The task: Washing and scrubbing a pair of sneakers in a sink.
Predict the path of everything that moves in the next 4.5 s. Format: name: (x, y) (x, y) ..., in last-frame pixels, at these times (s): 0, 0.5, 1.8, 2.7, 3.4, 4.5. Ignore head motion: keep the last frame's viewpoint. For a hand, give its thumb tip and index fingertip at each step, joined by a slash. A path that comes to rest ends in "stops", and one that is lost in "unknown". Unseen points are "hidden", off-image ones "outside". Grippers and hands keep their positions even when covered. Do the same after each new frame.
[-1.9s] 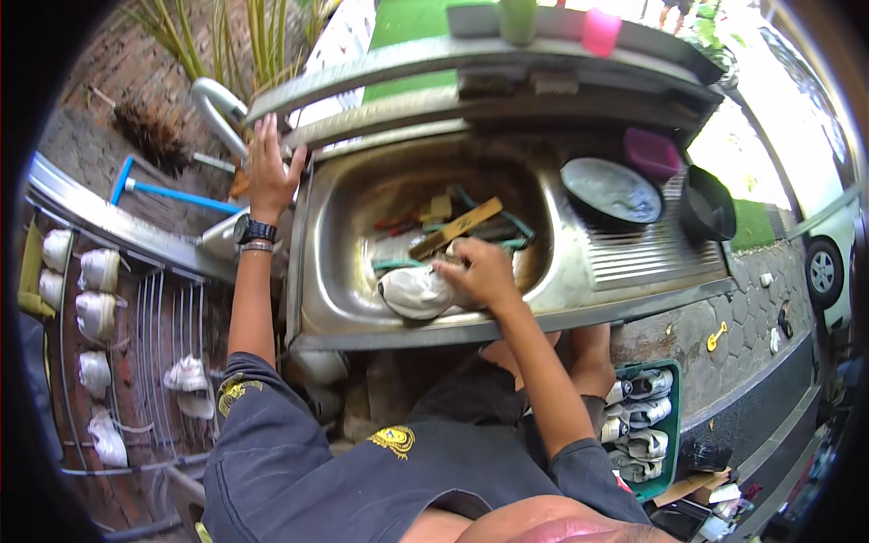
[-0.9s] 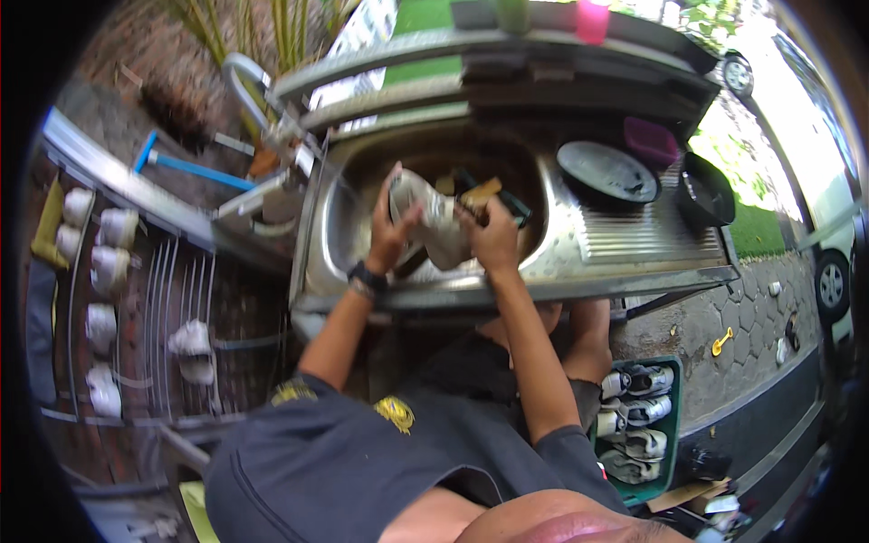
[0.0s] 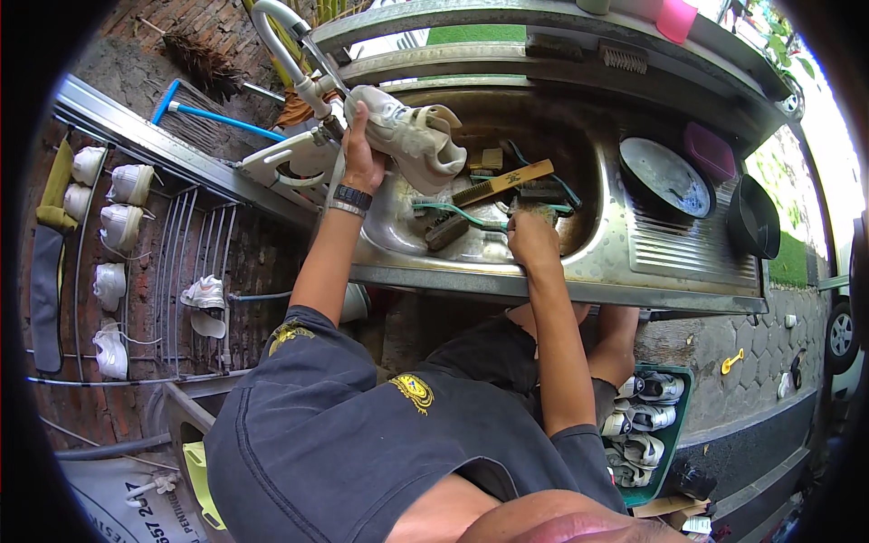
white sneaker with orange heel trim: (407, 136) (379, 153) (408, 152) (487, 172) (499, 173) (496, 176)
left hand: (362, 104)/(381, 102) (322, 120)/(378, 101) (377, 107)/(383, 99) (418, 117)/(448, 120) (354, 95)/(355, 115) (349, 89)/(354, 89)
right hand: (515, 230)/(515, 229) (507, 200)/(520, 210) (483, 229)/(488, 219) (498, 194)/(522, 205) (530, 184)/(523, 201) (531, 182)/(525, 198)

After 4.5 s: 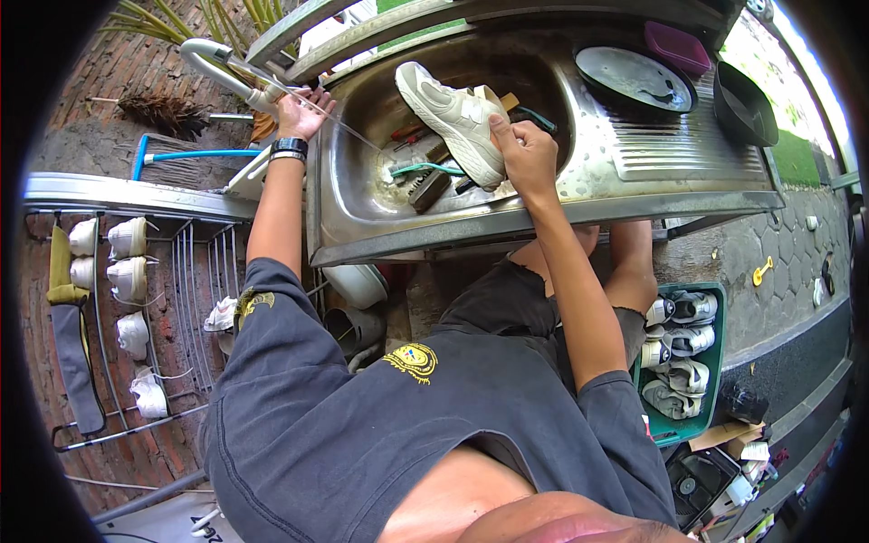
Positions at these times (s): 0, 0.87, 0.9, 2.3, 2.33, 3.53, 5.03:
white sneaker with orange heel trim: (456, 122) (455, 129) (442, 130) (461, 117) (449, 119) (467, 166) (400, 150)
left hand: (302, 88)/(307, 86) (330, 107)/(326, 77) (288, 102)/(277, 64) (198, 234)/(201, 197) (253, 188)/(248, 153) (472, 141)/(472, 141) (379, 120)/(425, 111)
right hand: (491, 118)/(493, 136) (480, 122)/(488, 138) (475, 122)/(484, 137) (501, 111)/(507, 125) (495, 115)/(503, 128) (495, 146)/(511, 131) (433, 175)/(467, 128)

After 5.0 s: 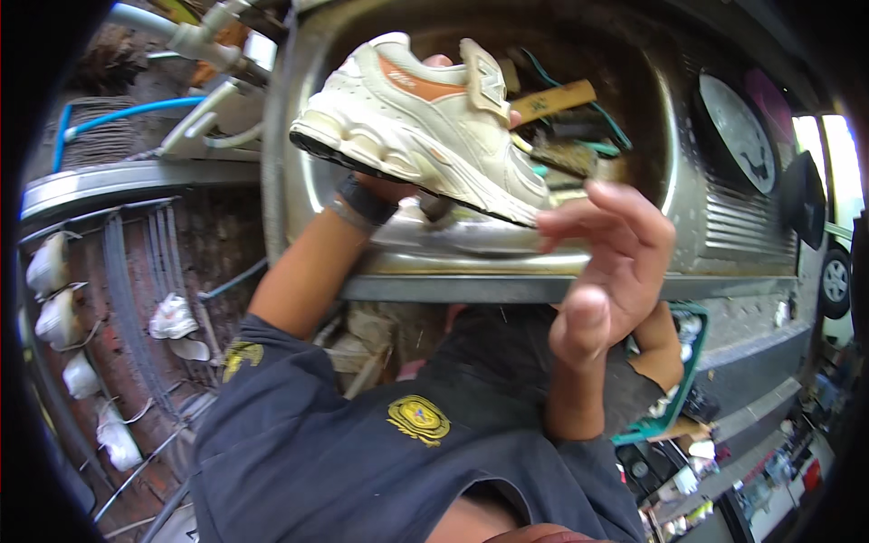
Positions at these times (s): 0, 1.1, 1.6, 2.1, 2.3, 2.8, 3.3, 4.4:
white sneaker with orange heel trim: (424, 129) (460, 114) (531, 170) (492, 151) (488, 154) (524, 191) (512, 189) (534, 209)
small rectangular wooden scrub brush: (563, 156) (563, 156) (563, 156) (563, 156) (573, 164) hidden hidden (775, 134)
left hand: (397, 75)/(475, 75) (418, 63)/(468, 71) (528, 170)/(516, 141) (493, 91)/(499, 101) (489, 90)/(486, 112) (525, 139)/(528, 152) (522, 140)/(529, 145) (550, 204)/(552, 171)
right hand: (559, 284)/(591, 167) (552, 181)/(560, 141) (562, 169)/(599, 145) (621, 130)/(604, 121) (572, 166)/(582, 144) (568, 144)/(576, 126) (563, 138)/(569, 123) (772, 122)/(756, 102)

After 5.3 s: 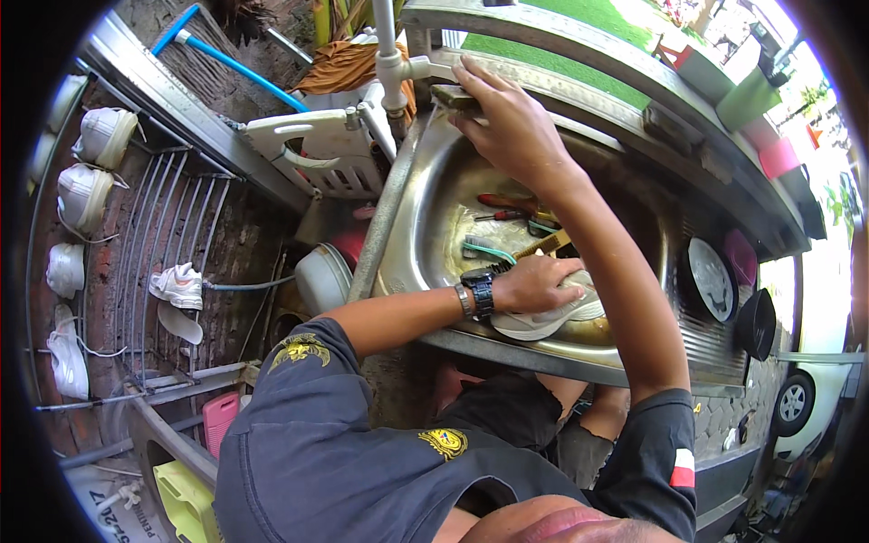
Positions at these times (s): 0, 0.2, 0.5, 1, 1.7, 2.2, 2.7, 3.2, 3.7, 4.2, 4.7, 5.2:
white sneaker with orange heel trim: (546, 310) (538, 315) (529, 316) (530, 314) (538, 310) (543, 309) (538, 311) (530, 319) (531, 318) (532, 320) (552, 306) (562, 298)
small rectangular wooden scrub brush: (456, 99) (442, 116) (423, 126) (480, 170) (488, 130) (513, 104) (479, 132) (453, 120) (478, 119) (439, 130) (502, 166) (721, 246)
faucet lever handle: (437, 69) (432, 71) (432, 78) (432, 78) (432, 78) (432, 78) (432, 78) (432, 78) (432, 78) (437, 79) (461, 75) (461, 75)
right hand: (459, 121)/(463, 74) (450, 135)/(452, 92) (419, 142)/(428, 124) (513, 127)/(460, 147) (530, 84)/(466, 96) (572, 66)/(513, 65) (519, 82)/(445, 104) (437, 73)/(444, 96) (483, 71)/(455, 91) (403, 96)/(440, 86) (495, 176)/(491, 164) (710, 255)/(721, 237)

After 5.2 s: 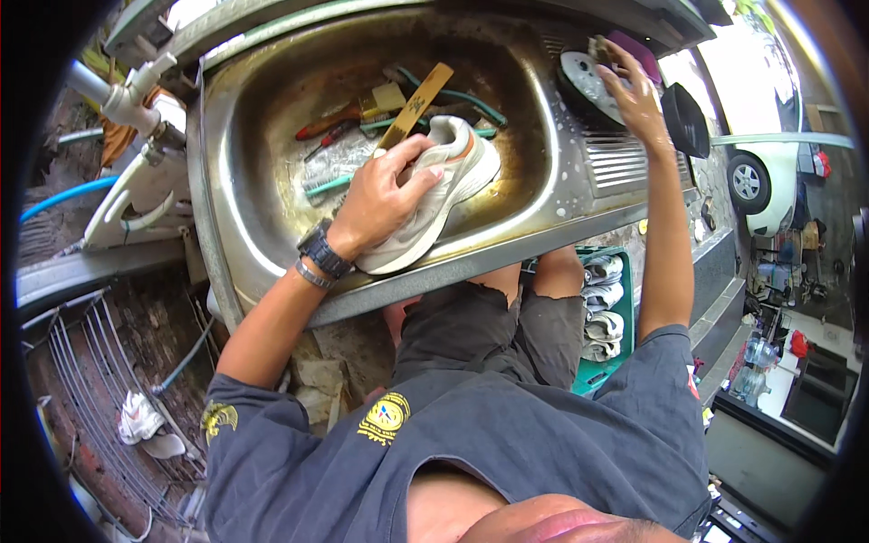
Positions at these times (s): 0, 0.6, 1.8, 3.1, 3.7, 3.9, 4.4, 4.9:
white sneaker with orange heel trim: (434, 193) (438, 199) (432, 223) (445, 223) stops
small rectangular wooden scrub brush: (606, 54) (599, 77) (491, 160) (522, 181) (526, 196) (529, 192) (523, 165) (512, 186)
left hand: (434, 172)/(429, 156) (438, 171)/(443, 159) (457, 202)/(452, 171) (471, 218)/(481, 170) (465, 225)/(491, 174) (466, 229)/(491, 186) (472, 223)/(493, 177) (478, 221)/(483, 197)
right hand: (597, 68)/(603, 46) (639, 77)/(603, 54) (470, 181)/(482, 138) (501, 195)/(512, 157) (508, 199)/(514, 165) (511, 197)/(520, 163) (499, 202)/(507, 171) (496, 197)/(504, 167)

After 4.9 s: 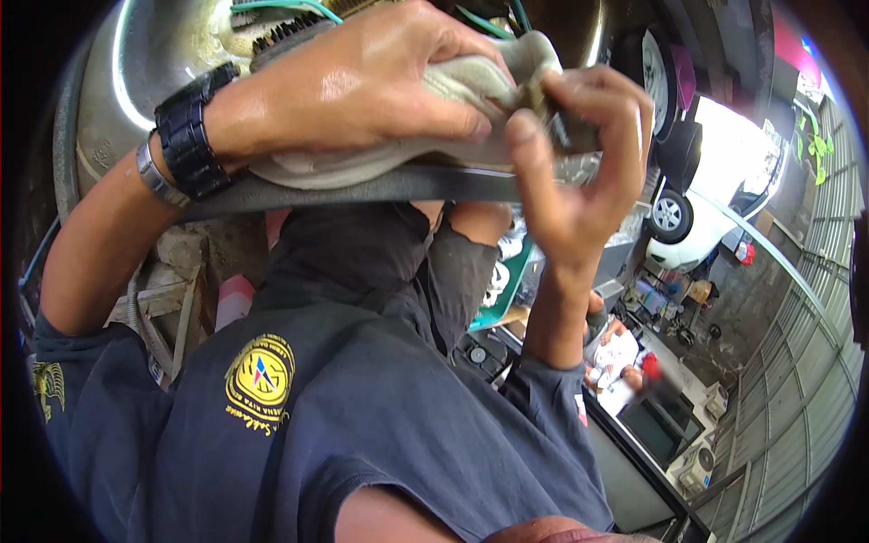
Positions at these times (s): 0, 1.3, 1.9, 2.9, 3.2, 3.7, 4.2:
white sneaker with orange heel trim: (434, 109) (435, 108) (432, 101) (449, 102) (455, 96) (446, 90) (433, 92)
small rectangular wooden scrub brush: (559, 115) (584, 121) (542, 127) (673, 73) (648, 88) (588, 91) (530, 114)
left hand: (490, 132)/(503, 103) (475, 134)/(507, 95) (472, 131)/(517, 90) (485, 132)/(517, 85) (494, 126)/(519, 81) (485, 122)/(518, 81) (472, 117)/(504, 74)
right hand: (527, 115)/(563, 88) (541, 121)/(580, 93) (502, 130)/(539, 101) (668, 67)/(671, 61) (645, 79)/(650, 86) (546, 86)/(585, 58) (495, 110)/(533, 83)

